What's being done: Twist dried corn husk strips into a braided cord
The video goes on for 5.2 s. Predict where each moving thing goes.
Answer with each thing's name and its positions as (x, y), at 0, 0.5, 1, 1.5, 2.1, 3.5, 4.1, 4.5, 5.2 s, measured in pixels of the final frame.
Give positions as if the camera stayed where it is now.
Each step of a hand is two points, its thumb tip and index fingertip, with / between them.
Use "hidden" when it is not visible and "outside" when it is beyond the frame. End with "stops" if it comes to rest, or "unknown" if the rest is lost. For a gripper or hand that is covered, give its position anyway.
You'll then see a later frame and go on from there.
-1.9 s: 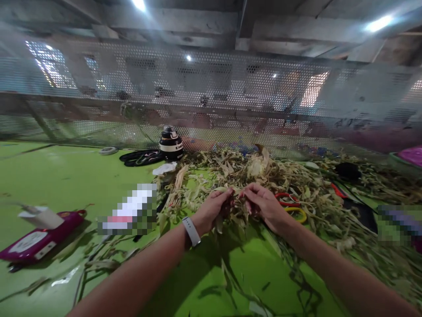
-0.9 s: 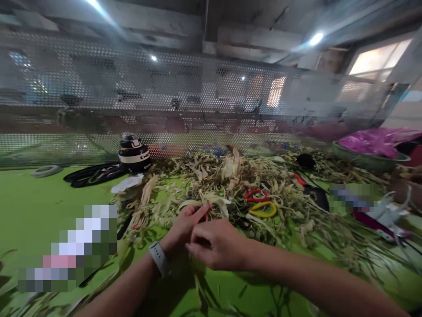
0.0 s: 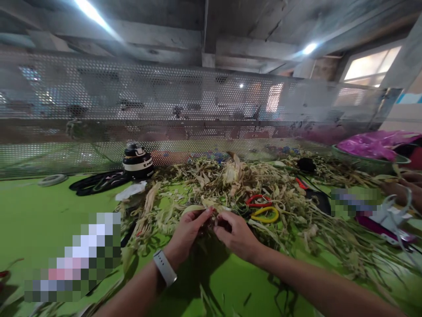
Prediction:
left hand: (215, 210)/(214, 216) (215, 210)/(214, 209) (216, 210)/(216, 212) (213, 208)/(214, 213) (217, 208)/(209, 226) (223, 220)/(221, 230) (220, 216)/(215, 227) (222, 218)/(217, 228) (218, 210)/(214, 217)
right hand: (218, 228)/(221, 232) (221, 222)/(217, 223) (217, 218)/(218, 222) (216, 223)/(218, 230) (227, 208)/(226, 207) (223, 211)/(220, 208) (224, 203)/(229, 215) (217, 211)/(221, 217) (220, 218)/(221, 226)

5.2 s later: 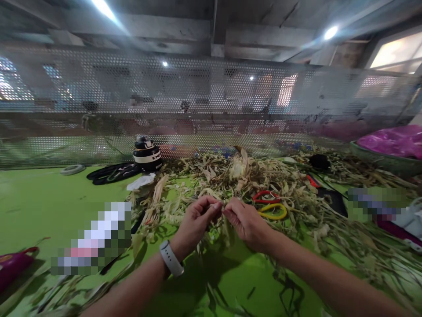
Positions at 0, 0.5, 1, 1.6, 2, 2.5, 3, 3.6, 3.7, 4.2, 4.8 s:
partly braided corn husk cord: (222, 212) (220, 206) (220, 205) (224, 209) (216, 205) (218, 208) (222, 209) (219, 211) (218, 211) (223, 211) (222, 211)
left hand: (223, 205)/(220, 211) (217, 203)/(222, 196) (220, 204)/(221, 205) (227, 216)/(225, 223) (216, 204)/(215, 211) (219, 205)/(218, 214) (226, 205)/(222, 213) (224, 205)/(219, 210) (225, 205)/(220, 210) (223, 209)/(225, 206) (224, 213)/(225, 205)
right hand: (225, 212)/(226, 221) (224, 206)/(224, 208) (226, 206)/(226, 206) (227, 205)/(230, 211) (247, 186)/(250, 186) (227, 205)/(241, 218) (227, 222)/(234, 234) (221, 220)/(231, 230) (222, 219)/(232, 229) (250, 190)/(245, 200) (227, 205)/(231, 212)

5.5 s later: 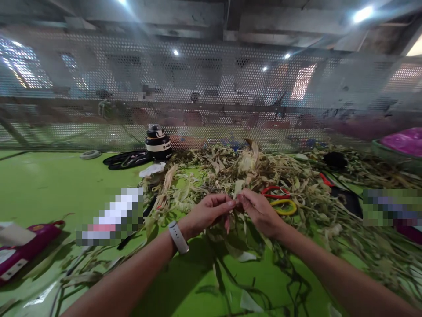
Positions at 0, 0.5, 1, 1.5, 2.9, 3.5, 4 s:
partly braided corn husk cord: (236, 203) (236, 204) (226, 197) (216, 198) (233, 197) (232, 200) (233, 196)
left hand: (236, 203)/(235, 212) (238, 208)/(235, 218) (227, 197)/(228, 194) (222, 186)/(220, 186) (229, 202)/(233, 191) (229, 190)/(234, 203) (232, 193)/(232, 200)
right hand: (239, 197)/(245, 209) (238, 196)/(242, 207) (232, 213)/(235, 213) (227, 214)/(227, 216) (237, 196)/(238, 197) stops

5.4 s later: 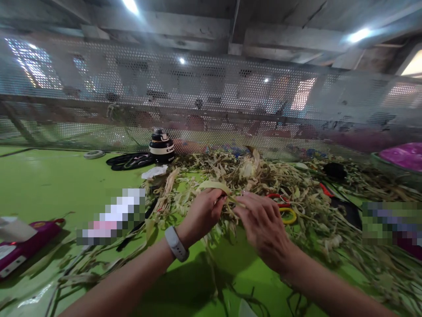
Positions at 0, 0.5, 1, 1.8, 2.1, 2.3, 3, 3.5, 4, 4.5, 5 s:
partly braided corn husk cord: (228, 199) (228, 202) (228, 200) (236, 203) (238, 207) (239, 207) (235, 208) (230, 206) (233, 211) (240, 210) (241, 208)
left hand: (226, 199)/(229, 204) (230, 199)/(232, 199) (229, 198)/(230, 198) (233, 209)/(238, 211) (238, 207)/(239, 205) (242, 211)/(239, 204) (236, 203)/(233, 204) (234, 202)/(226, 208) (234, 203)/(230, 210) (240, 214)/(240, 220) (239, 209)/(236, 212)

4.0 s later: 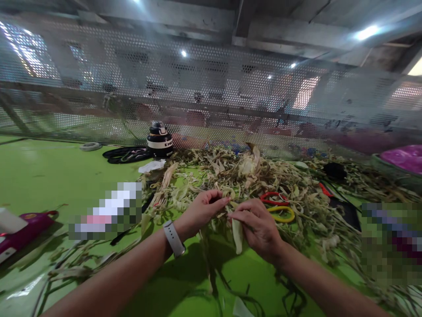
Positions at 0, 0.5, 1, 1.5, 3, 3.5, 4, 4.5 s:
partly braided corn husk cord: (231, 209) (238, 207) (240, 205) (226, 197) (234, 209) (234, 207) (235, 204) (234, 204)
left hand: (233, 200)/(228, 207) (239, 212)/(238, 218) (238, 207)/(235, 209) (225, 195)/(221, 197) (236, 210)/(229, 205) (231, 209)/(229, 203) (233, 205)/(230, 199) (236, 208)/(231, 200)
right hand: (238, 219)/(229, 216) (246, 203)/(241, 203) (244, 196)/(242, 198) (250, 208)/(240, 195) (238, 209)/(243, 218) (236, 205)/(240, 213) (239, 201)/(238, 208) (239, 202)/(241, 203)

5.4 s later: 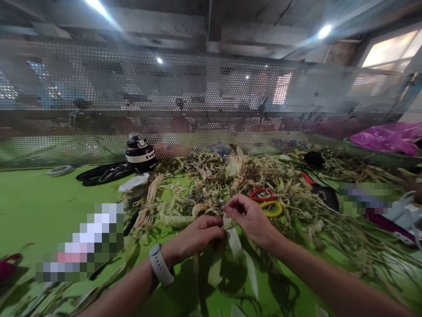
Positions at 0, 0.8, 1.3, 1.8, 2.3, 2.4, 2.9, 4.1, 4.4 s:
partly braided corn husk cord: (227, 227) (228, 225) (230, 228) (224, 218) (226, 218) (227, 213) (222, 209) (218, 205) (215, 212)
left hand: (227, 238)/(230, 245) (228, 233)/(231, 242) (231, 248)/(234, 263) (227, 211)/(225, 229) (232, 217)/(224, 235) (228, 212)/(226, 226) (226, 209)/(226, 217) (219, 203)/(217, 208) (217, 202)/(213, 213)
right hand: (225, 207)/(228, 209) (223, 210)/(236, 220) (224, 207)/(227, 211) (237, 197)/(230, 208) (233, 195)/(234, 202) (240, 190)/(239, 193) (215, 228)/(221, 237) (226, 213)/(226, 209) (218, 222)/(222, 231)

